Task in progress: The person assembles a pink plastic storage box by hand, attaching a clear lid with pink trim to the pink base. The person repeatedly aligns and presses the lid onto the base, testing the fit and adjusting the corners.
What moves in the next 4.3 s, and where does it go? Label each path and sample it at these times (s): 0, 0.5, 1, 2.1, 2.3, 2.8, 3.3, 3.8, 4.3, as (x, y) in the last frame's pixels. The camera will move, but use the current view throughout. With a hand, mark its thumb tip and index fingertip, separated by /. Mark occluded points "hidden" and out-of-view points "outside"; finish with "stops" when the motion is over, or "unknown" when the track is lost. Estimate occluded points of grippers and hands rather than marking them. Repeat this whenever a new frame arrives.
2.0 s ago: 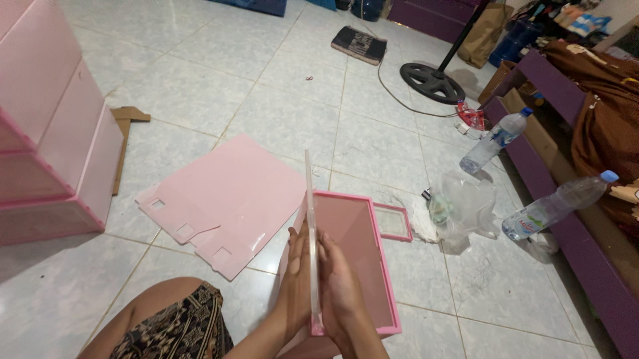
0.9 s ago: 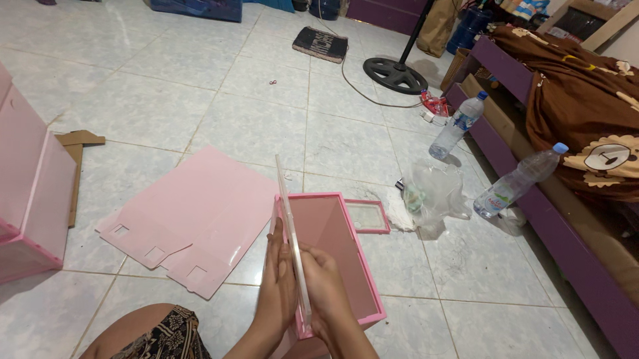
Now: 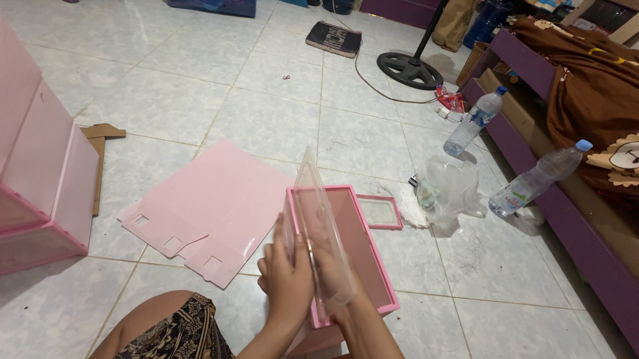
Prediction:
pink plastic storage box: (337, 261) (337, 255) (333, 240) (331, 244) (330, 246) (332, 247) (332, 255) (339, 266) (329, 258)
clear plastic lid: (321, 234) (326, 226) (330, 207) (335, 211) (334, 216) (338, 219) (331, 220) (313, 207) (308, 181)
left hand: (303, 241)/(286, 223) (303, 229)/(294, 215) (301, 215)/(294, 205) (303, 226)/(290, 211) (299, 230)/(285, 216) (303, 232)/(294, 222) (300, 225)/(302, 223) (265, 232)/(285, 216) (288, 225)/(296, 225)
right hand: (307, 237)/(298, 225) (305, 230)/(295, 222) (310, 217)/(301, 209) (317, 222)/(301, 229) (309, 234)/(306, 226) (314, 246)/(304, 234) (339, 233)/(341, 213) (318, 230)/(340, 186) (357, 241)/(389, 204)

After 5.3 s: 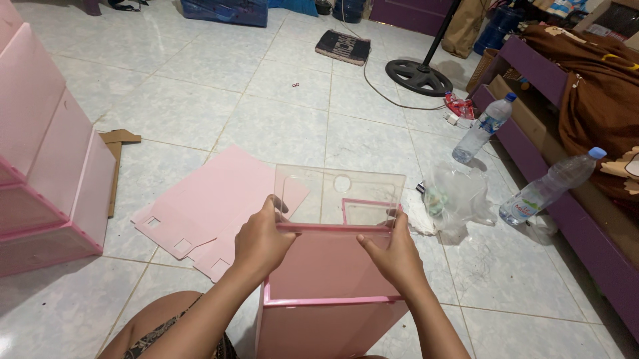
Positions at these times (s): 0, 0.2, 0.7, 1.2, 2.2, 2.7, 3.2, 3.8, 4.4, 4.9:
pink plastic storage box: (334, 279) (334, 280) (329, 283) (324, 275) (333, 281) (334, 288) (325, 291) (332, 293) (338, 291) (337, 291)
clear plastic lid: (339, 197) (342, 197) (345, 198) (344, 192) (346, 197) (349, 205) (346, 207) (345, 207) (351, 206) (352, 208)
left hand: (296, 234)/(283, 212) (295, 234)/(281, 212) (310, 237)/(275, 204) (307, 230)/(285, 217) (304, 236)/(291, 228) (300, 242)/(290, 233) (305, 245)/(299, 232) (312, 249)/(317, 229) (313, 247)/(321, 236) (309, 246)/(319, 236)
right hand: (359, 238)/(394, 210) (360, 239)/(394, 215) (350, 246)/(401, 222) (334, 234)/(404, 213) (385, 242)/(385, 235) (369, 252)/(384, 240) (351, 246)/(418, 206) (329, 249)/(362, 190) (334, 242)/(356, 189) (363, 249)/(428, 196)

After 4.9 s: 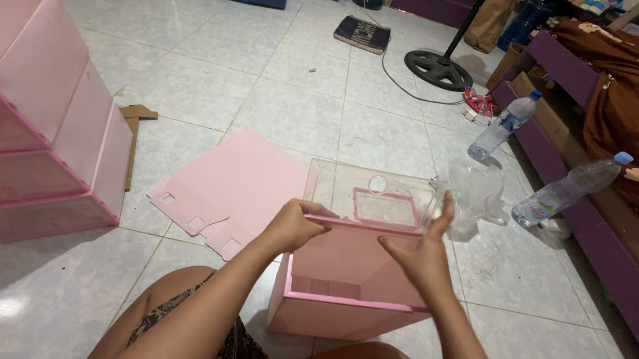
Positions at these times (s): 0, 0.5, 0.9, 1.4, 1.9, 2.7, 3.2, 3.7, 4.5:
pink plastic storage box: (349, 276) (352, 276) (351, 281) (352, 285) (353, 288) (348, 282) (327, 269) stops
clear plastic lid: (370, 195) (372, 195) (370, 197) (367, 200) (363, 204) (360, 200) (359, 189) stops
left hand: (325, 230)/(335, 221) (326, 231)/(330, 225) (325, 235)/(325, 231) (322, 238)/(323, 233) (327, 250)/(334, 231) (313, 241)/(332, 231) (316, 220)/(302, 178) (316, 220)/(301, 185) (293, 211)/(286, 190)
right hand: (378, 237)/(450, 189) (380, 238)/(415, 219) (381, 242)/(416, 227) (377, 242)/(413, 225) (382, 250)/(398, 227) (382, 234)/(389, 231) (373, 230)/(360, 226) (372, 236)/(358, 232) (375, 235)/(375, 232)

